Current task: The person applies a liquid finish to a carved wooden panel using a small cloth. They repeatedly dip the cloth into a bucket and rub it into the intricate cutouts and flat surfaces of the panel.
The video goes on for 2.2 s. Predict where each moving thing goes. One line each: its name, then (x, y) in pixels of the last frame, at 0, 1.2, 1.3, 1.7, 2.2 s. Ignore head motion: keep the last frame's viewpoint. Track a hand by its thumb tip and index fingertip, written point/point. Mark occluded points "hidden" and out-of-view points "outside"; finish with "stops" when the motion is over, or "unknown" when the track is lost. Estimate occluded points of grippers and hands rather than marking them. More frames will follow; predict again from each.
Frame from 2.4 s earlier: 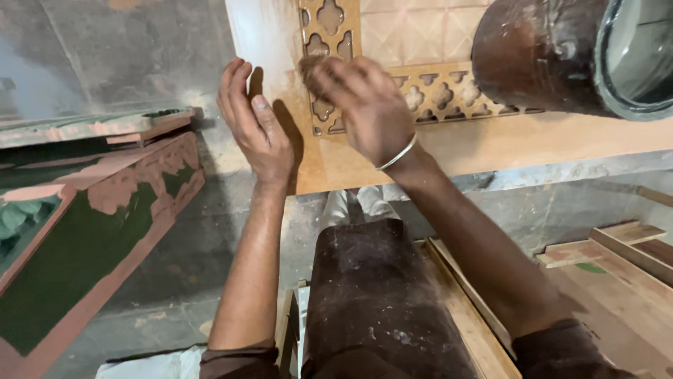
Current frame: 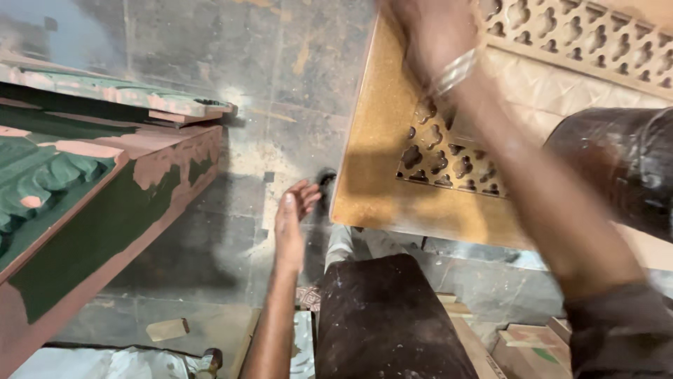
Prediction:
dark bucket of finish: (615, 168) (604, 143) (624, 144) outside outside
left hand: (288, 196)/(307, 182) (666, 195)/(622, 141) outside/(655, 135) outside outside

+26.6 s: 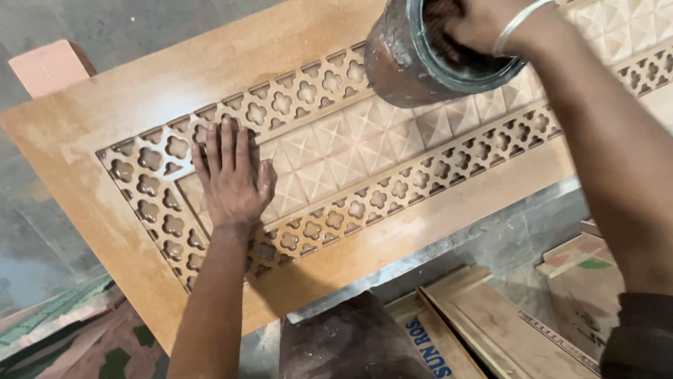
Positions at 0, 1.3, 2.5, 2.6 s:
small brown cloth: hidden (327, 222) (320, 216) (340, 207)
left hand: (266, 160)/(241, 126) (262, 156)/(236, 128) (263, 179)/(249, 152) (256, 235)/(250, 209)

